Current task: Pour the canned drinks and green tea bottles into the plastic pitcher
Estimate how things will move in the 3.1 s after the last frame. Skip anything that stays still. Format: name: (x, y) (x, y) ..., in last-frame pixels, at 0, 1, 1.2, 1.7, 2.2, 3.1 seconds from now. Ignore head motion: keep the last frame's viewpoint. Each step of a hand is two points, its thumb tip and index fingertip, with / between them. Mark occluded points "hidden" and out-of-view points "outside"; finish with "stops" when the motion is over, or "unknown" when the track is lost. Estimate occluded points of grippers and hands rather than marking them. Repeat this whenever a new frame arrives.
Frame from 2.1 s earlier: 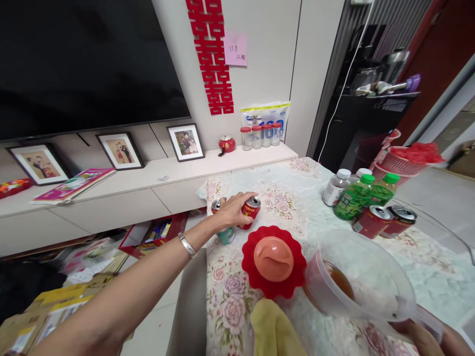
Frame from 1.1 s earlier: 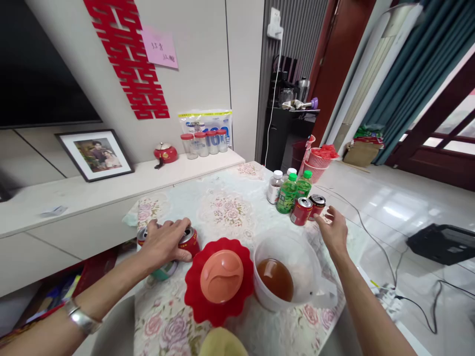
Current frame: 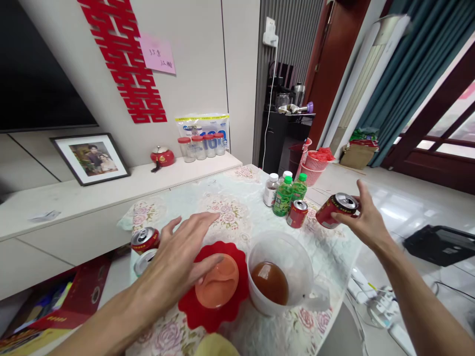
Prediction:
red can with dark top band: hidden (236, 254) (240, 254) (248, 253) (252, 251) (262, 253)
left hand: (216, 249)/(220, 220) (225, 267)/(255, 225) (224, 265)/(259, 230) (222, 263)/(259, 242) (227, 260)/(261, 240) (232, 257)/(268, 239)

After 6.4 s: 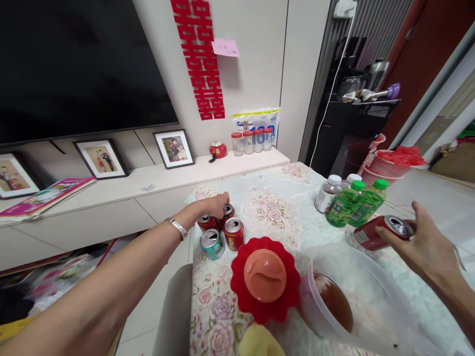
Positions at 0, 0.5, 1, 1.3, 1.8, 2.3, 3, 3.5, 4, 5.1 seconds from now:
red can with large yellow characters: hidden (378, 218) (341, 237) (310, 247) (296, 259) (304, 257) (315, 252) (324, 257) (336, 261) (327, 257)
left hand: (219, 219)/(228, 206) (281, 226)/(288, 189) (338, 251)/(320, 217) (319, 278)/(301, 221) (288, 288)/(304, 246) (301, 268)/(311, 238) (323, 260)/(315, 240) (336, 263)/(320, 241) (352, 279)/(327, 249) (353, 282)/(328, 248)

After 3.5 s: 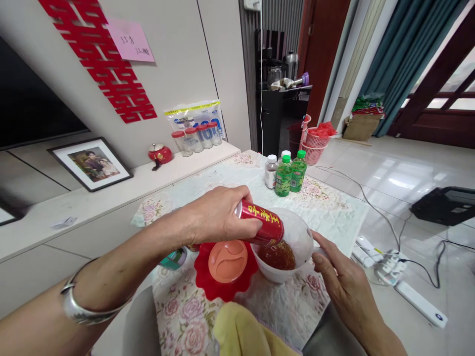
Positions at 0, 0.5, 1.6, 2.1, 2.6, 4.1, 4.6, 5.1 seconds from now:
red can with large yellow characters: (260, 223) (269, 224) (265, 223) (259, 218) (246, 219) (205, 220) stops
green tea bottle: (284, 177) (284, 177) (284, 177) (284, 177) (284, 177) (284, 177) (280, 177) (266, 178)
green bottle cap: (286, 158) (286, 158) (286, 158) (286, 158) (286, 158) hidden hidden (275, 155)
left hand: (255, 225)/(250, 212) (266, 232)/(254, 217) (266, 234)/(258, 215) (244, 239)/(241, 215) (235, 253)/(230, 215) unknown
right hand: (316, 252)/(307, 234) (315, 250)/(307, 233) (315, 253)/(307, 233) (317, 257)/(309, 236) (262, 247)/(265, 177) (227, 180)/(227, 170) (281, 164)/(285, 159) (269, 163)/(274, 160)

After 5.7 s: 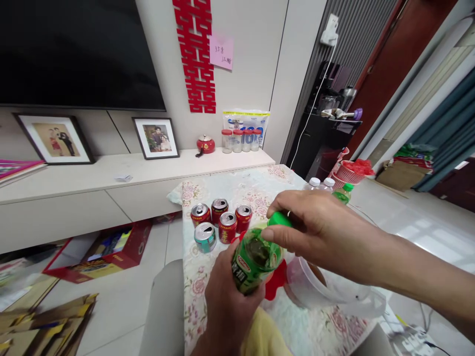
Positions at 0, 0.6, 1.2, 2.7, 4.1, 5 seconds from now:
green tea bottle: (257, 257) (263, 285) (271, 290) (265, 281) (273, 278) (268, 265)
green bottle cap: (280, 222) (292, 260) (308, 263) (305, 256) (328, 258) (390, 246)
left hand: (252, 271)/(238, 242) (249, 306)/(246, 269) (257, 313)/(258, 275) (250, 303)/(252, 272) (254, 300)/(263, 268) (255, 288)/(269, 254)
right hand: (261, 231)/(281, 234) (277, 258)/(308, 263) (290, 273)/(317, 264) (302, 260)/(286, 254) (319, 263)/(311, 265) (358, 252)/(352, 238)

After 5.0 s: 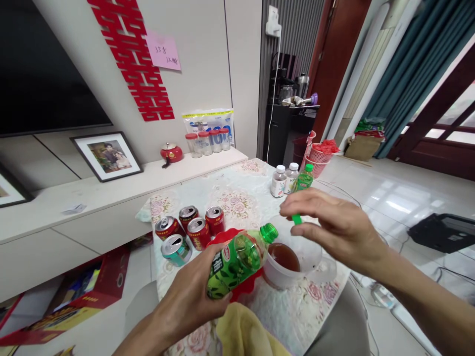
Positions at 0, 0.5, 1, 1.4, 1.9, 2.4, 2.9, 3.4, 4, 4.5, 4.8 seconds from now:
green tea bottle: (237, 262) (233, 246) (234, 241) (234, 242) (232, 241) (233, 240) (234, 238) (234, 237) (237, 235) (240, 234) (246, 232)
green bottle cap: (297, 220) (337, 242) (368, 259) (360, 260) (354, 260) (354, 260) (350, 260) (347, 261) stops
left hand: (222, 290)/(234, 252) (207, 265)/(219, 246) (206, 254)/(219, 235) (198, 255)/(216, 235) (191, 255)/(216, 233) (190, 251)/(217, 227) (189, 250)/(216, 227) (188, 250)/(216, 226) (192, 246)/(217, 226) (195, 232)/(220, 224) (215, 214)/(228, 213)

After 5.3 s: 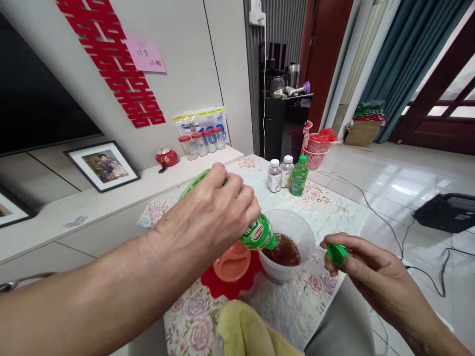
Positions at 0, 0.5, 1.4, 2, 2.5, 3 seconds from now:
green tea bottle: (241, 222) (249, 215) (251, 232) (245, 250) (240, 263) (228, 271)
green bottle cap: (337, 255) (339, 255) (334, 255) (290, 232) (275, 237) (253, 237)
left hand: (235, 203)/(240, 209) (254, 211)/(269, 205) (211, 222)/(236, 210) (222, 268)/(238, 235) (217, 287)/(232, 243) (221, 301)/(228, 255)
right hand: (340, 258)/(327, 243) (340, 256)/(328, 243) (334, 258)/(323, 241) (289, 240)/(279, 223) (278, 242)/(261, 227) (257, 245)/(246, 234)

